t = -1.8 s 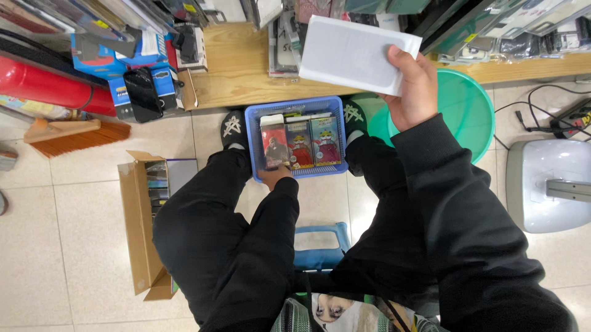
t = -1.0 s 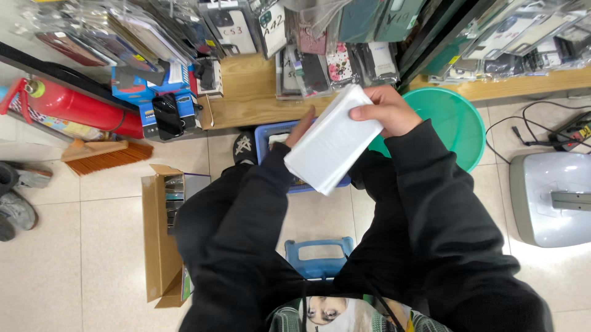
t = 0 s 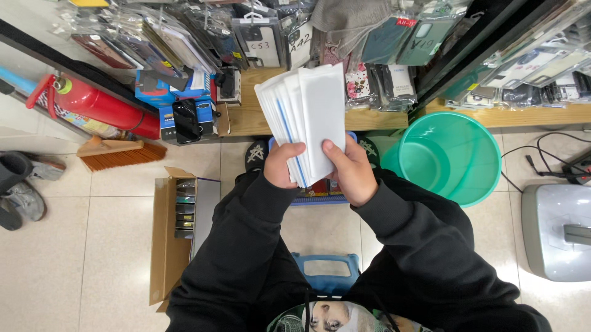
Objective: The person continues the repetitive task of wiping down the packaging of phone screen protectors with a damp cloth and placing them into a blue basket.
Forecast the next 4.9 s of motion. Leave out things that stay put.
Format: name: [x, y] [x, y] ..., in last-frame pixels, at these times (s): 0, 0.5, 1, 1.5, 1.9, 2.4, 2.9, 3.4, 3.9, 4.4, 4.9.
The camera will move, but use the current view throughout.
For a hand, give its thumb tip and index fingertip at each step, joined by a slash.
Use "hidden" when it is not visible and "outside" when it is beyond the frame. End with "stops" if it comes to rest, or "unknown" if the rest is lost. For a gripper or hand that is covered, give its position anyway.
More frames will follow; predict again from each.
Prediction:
stack of white screen protector sleeves: [305, 122] [313, 120] [305, 123] [298, 122] [301, 121] [305, 117] [313, 112] [336, 100] [297, 132] [303, 121] [293, 124]
left hand: [317, 143]/[308, 112] [304, 144]/[287, 106] [298, 141]/[280, 105] [287, 141]/[278, 108] [286, 132]/[275, 103] [282, 129]/[277, 108] [291, 120]/[281, 101] [293, 117]/[276, 96] [305, 122]/[306, 106] [285, 119]/[284, 89] [321, 124]/[281, 95]
right hand: [325, 139]/[319, 134] [325, 148]/[317, 151] [332, 143]/[320, 147] [338, 139]/[326, 142] [339, 136]/[326, 141] [347, 131]/[333, 136] [353, 127]/[337, 134] [361, 120]/[348, 126] [314, 152]/[329, 122] [311, 144]/[323, 122] [307, 146]/[315, 128]

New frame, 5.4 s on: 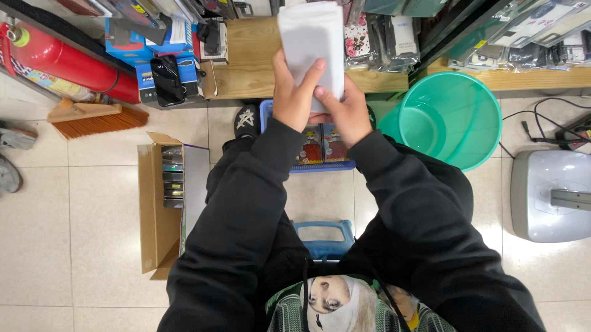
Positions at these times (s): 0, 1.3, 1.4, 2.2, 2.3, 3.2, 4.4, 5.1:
stack of white screen protector sleeves: [312, 53] [327, 54] [327, 52] [347, 109] stops
single white sleeve: hidden hidden hidden hidden hidden [314, 82] [321, 146] [306, 140]
left hand: [319, 63]/[295, 46] [319, 126]/[321, 103] [323, 132]/[323, 107] [324, 137]/[323, 113] [324, 137]/[324, 114] [316, 103]/[288, 83] [313, 127]/[344, 126] [285, 116]/[325, 117]
right hand: [317, 88]/[319, 73] [320, 147]/[343, 133] [322, 149]/[344, 131] [324, 153]/[345, 135] [325, 152]/[345, 135] [323, 104]/[322, 99] [310, 184]/[312, 187] [332, 158]/[327, 155]

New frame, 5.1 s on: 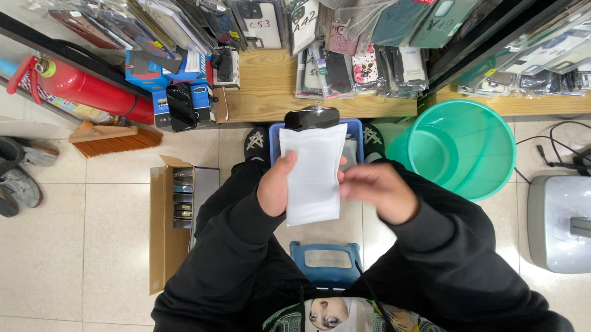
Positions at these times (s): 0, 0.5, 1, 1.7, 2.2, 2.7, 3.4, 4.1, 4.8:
single white sleeve: [313, 175] [346, 207] [355, 220] [361, 217] [346, 203] [310, 171] [321, 185] [297, 172] [320, 187]
black screen protector with eagle print: [312, 148] [358, 181] [368, 188] [428, 149] [350, 203] [314, 171] [329, 184] [307, 169] [329, 185]
left hand: [293, 152]/[332, 152] [349, 194]/[370, 182] [357, 202]/[385, 205] [353, 185]/[394, 185] [330, 159]/[377, 165] [294, 152]/[306, 125] [298, 147]/[339, 143] [272, 135]/[310, 114] [305, 150]/[344, 136]
right hand: [339, 190]/[334, 187] [356, 177]/[353, 173] [398, 189]/[356, 151] [495, 108]/[453, 84] [381, 164]/[359, 148] [333, 212]/[333, 158] [333, 217]/[322, 173] [315, 251]/[289, 219] [344, 223]/[331, 174]

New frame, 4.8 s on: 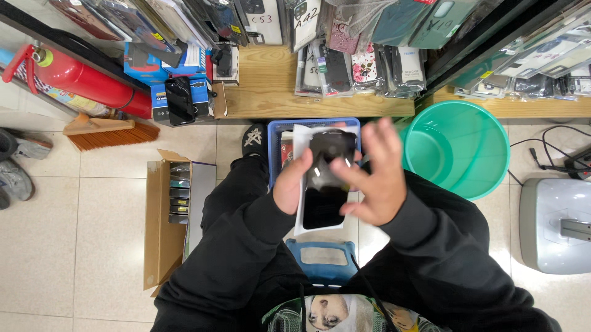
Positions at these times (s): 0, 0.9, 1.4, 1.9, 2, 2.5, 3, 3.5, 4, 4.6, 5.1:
single white sleeve: [319, 180] [324, 190] [299, 167] [321, 188] [325, 190] [331, 190] [323, 186] [320, 182] [301, 169] [273, 144] [278, 144]
black screen protector with eagle print: [328, 179] [334, 191] [309, 162] [329, 186] [332, 188] [339, 192] [334, 182] [331, 177] [315, 163] [280, 142] [284, 140]
left hand: [305, 143]/[343, 131] [322, 162]/[350, 141] [278, 125]/[331, 126] [305, 153]/[347, 153] [314, 158]/[350, 156] [331, 166]/[357, 158] [317, 161]/[340, 142] [301, 142]/[353, 153] [289, 129]/[316, 124] [242, 118]/[296, 112] [239, 119]/[295, 104]
right hand: [343, 216]/[331, 167] [356, 198]/[342, 151] [311, 256]/[285, 223] [328, 223]/[306, 189] [334, 213]/[315, 177] [352, 195]/[339, 150] [359, 182]/[356, 132] [357, 183]/[359, 128] [343, 197]/[338, 144] [333, 216]/[315, 169] [316, 236]/[298, 195]

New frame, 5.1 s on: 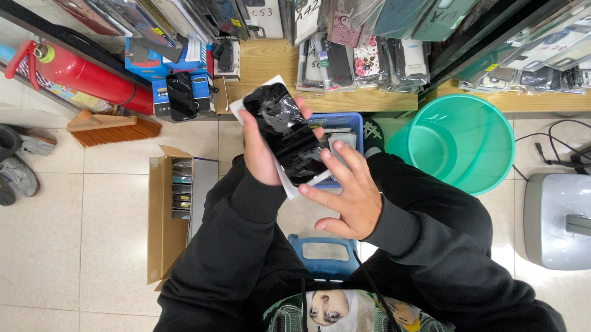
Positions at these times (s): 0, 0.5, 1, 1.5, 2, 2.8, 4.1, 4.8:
single white sleeve: [280, 138] [272, 139] [276, 142] [279, 146] [318, 174] [325, 162] [313, 151] [315, 150]
black screen protector with eagle print: [285, 135] [273, 137] [281, 137] [299, 142] [337, 175] [351, 170] [359, 176] [357, 178]
left hand: [240, 113]/[297, 98] [227, 111]/[285, 101] [238, 112]/[295, 103] [274, 120]/[286, 103] [336, 163]/[343, 117] [355, 181]/[334, 109] [332, 148]/[324, 113] [334, 148]/[327, 115]
right hand: [317, 230]/[299, 190] [327, 212]/[315, 171] [323, 220]/[310, 183] [320, 237]/[302, 201] [349, 206]/[330, 167] [367, 162]/[368, 114] [395, 150]/[360, 123] [389, 148]/[355, 122]

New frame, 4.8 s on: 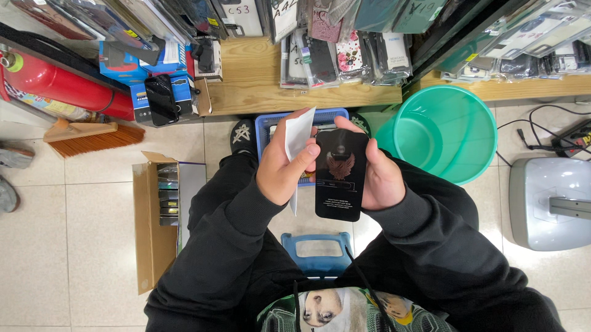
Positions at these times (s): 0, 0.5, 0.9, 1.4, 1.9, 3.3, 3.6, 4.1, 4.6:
single white sleeve: [297, 149] [299, 150] [298, 150] [325, 167] [311, 179] [313, 185] [307, 183] [293, 173] [304, 183]
black screen protector with eagle print: [341, 175] [341, 175] [342, 171] [340, 157] [324, 161] [327, 171] [321, 168] [301, 151] [315, 165]
left hand: [316, 147]/[308, 113] [315, 146]/[308, 114] [314, 145]/[305, 113] [342, 158]/[336, 117] [303, 136]/[347, 149] [306, 156]/[348, 152] [297, 156]/[338, 149] [281, 143]/[317, 130] [301, 159]/[325, 143]
right hand: [371, 144]/[336, 119] [371, 138]/[336, 116] [370, 138]/[337, 117] [352, 141]/[360, 108] [369, 142]/[352, 111] [370, 149]/[349, 114] [360, 168]/[355, 115] [310, 242]/[280, 212] [326, 218]/[296, 178]

